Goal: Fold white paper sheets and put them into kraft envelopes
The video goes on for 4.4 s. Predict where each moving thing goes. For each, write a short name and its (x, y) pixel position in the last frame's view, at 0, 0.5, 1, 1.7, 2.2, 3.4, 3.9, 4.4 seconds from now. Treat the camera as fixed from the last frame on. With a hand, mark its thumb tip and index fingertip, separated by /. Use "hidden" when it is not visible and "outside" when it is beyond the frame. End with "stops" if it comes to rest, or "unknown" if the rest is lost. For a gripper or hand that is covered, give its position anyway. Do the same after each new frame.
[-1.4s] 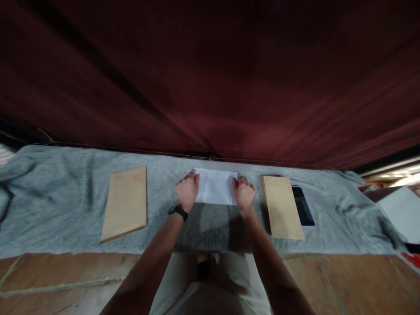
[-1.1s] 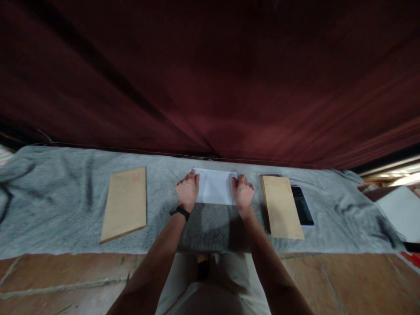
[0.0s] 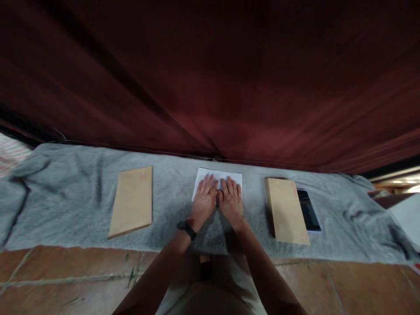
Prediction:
white paper sheet: (218, 186) (217, 188) (217, 189) (218, 187) (216, 188) (220, 204) stops
left hand: (213, 192)/(217, 182) (216, 192)/(217, 180) (214, 192)/(216, 180) (211, 186)/(209, 173) (204, 187)/(202, 174) (201, 199)/(204, 189) (214, 233)/(218, 219) (213, 232)/(219, 219)
right hand: (220, 192)/(222, 181) (228, 192)/(233, 181) (218, 185)/(218, 176) (225, 187)/(228, 177) (225, 183)/(228, 174) (237, 208)/(235, 210) (231, 212)/(225, 203) (208, 192)/(203, 184)

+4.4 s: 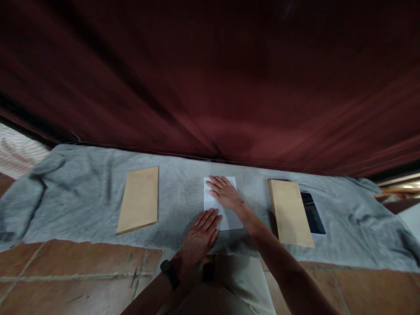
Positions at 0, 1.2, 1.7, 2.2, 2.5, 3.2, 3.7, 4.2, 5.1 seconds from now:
white paper sheet: (222, 203) (219, 207) (221, 206) (221, 204) (221, 205) (222, 205) (221, 204) (222, 198) (222, 194)
left hand: (216, 231)/(223, 219) (202, 213)/(206, 200) (202, 215)/(206, 205) (227, 221)/(221, 202) (220, 223)/(212, 203) (212, 236)/(220, 219) (210, 229)/(218, 222) (207, 208)/(208, 210) (207, 196)/(206, 199)
right hand: (212, 192)/(207, 184) (233, 221)/(233, 206) (220, 216)/(220, 203) (222, 218)/(220, 204) (223, 220)/(223, 205) (227, 240)/(227, 220) (234, 233)/(227, 222) (240, 213)/(237, 213) (238, 201)/(238, 203)

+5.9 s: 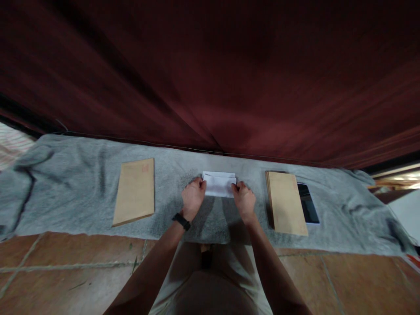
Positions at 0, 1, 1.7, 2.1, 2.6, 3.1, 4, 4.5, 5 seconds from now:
right hand: (234, 186)/(237, 189) (233, 184)/(237, 187) (233, 182)/(238, 186) (233, 181)/(238, 185) (233, 181)/(237, 184) (233, 181)/(237, 184) (234, 181)/(236, 185) (232, 185)/(234, 181) (210, 196)/(210, 184)

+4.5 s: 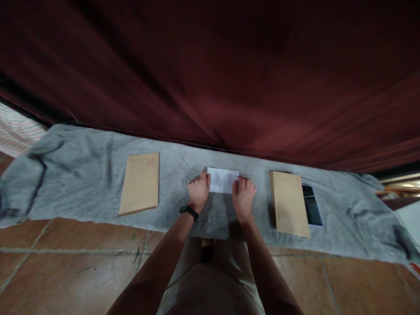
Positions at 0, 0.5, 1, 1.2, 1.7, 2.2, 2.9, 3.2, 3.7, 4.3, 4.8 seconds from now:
left hand: (208, 176)/(204, 177) (208, 176)/(204, 178) (209, 179)/(207, 179) (209, 182)/(210, 180) (214, 189)/(218, 184) (216, 190)/(218, 186) (208, 182)/(208, 173) (207, 182)/(210, 174) (217, 191)/(218, 178) (218, 190)/(214, 176) (222, 185)/(217, 171)
right hand: (236, 183)/(237, 178) (213, 192)/(214, 180) (223, 194)/(223, 182) (223, 194)/(223, 182) (224, 192)/(225, 182) (219, 187)/(220, 181) (228, 188)/(233, 177) (228, 188)/(233, 177) (223, 187)/(224, 176) (226, 187)/(227, 176) (228, 187)/(231, 175)

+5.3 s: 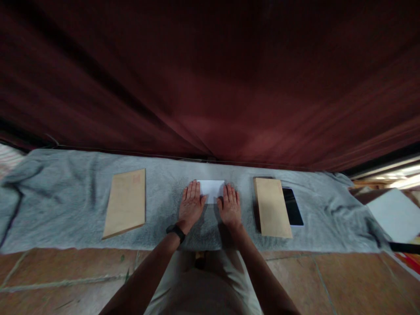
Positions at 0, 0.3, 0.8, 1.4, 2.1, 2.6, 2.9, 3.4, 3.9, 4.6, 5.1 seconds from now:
white paper sheet: (211, 192) (210, 192) (208, 191) (210, 207) (208, 204) stops
left hand: (204, 197)/(199, 184) (202, 199)/(201, 187) (201, 205)/(210, 197) (197, 195)/(200, 197) (201, 201)/(196, 189) (193, 206)/(192, 193) (210, 207)/(208, 195) (209, 209)/(205, 194) (201, 209)/(197, 194) (205, 225)/(206, 210) (205, 221)/(210, 205)
right hand: (218, 200)/(223, 188) (212, 207)/(211, 196) (219, 203)/(211, 198) (227, 194)/(222, 193) (213, 205)/(211, 195) (209, 208)/(210, 196) (211, 209)/(210, 196) (209, 206)/(209, 194) (216, 206)/(222, 193) (216, 206)/(222, 194) (208, 216)/(209, 202)

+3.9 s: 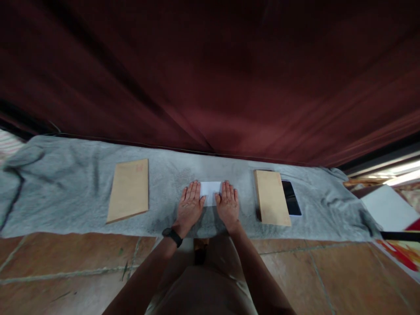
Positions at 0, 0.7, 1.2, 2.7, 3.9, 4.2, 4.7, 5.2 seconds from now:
white paper sheet: (210, 193) (210, 194) (211, 191) (212, 193) (216, 203) stops
left hand: (203, 198)/(200, 184) (208, 212)/(208, 198) (207, 209)/(212, 194) (202, 188)/(205, 179) (206, 212)/(214, 204) (214, 211)/(213, 196) (212, 211)/(210, 195) (210, 211)/(206, 195)
right hand: (217, 195)/(223, 184) (217, 196)/(223, 184) (210, 205)/(211, 191) (224, 187)/(221, 178) (220, 211)/(217, 198) (219, 209)/(221, 196) (222, 208)/(226, 195) (219, 210)/(224, 197)

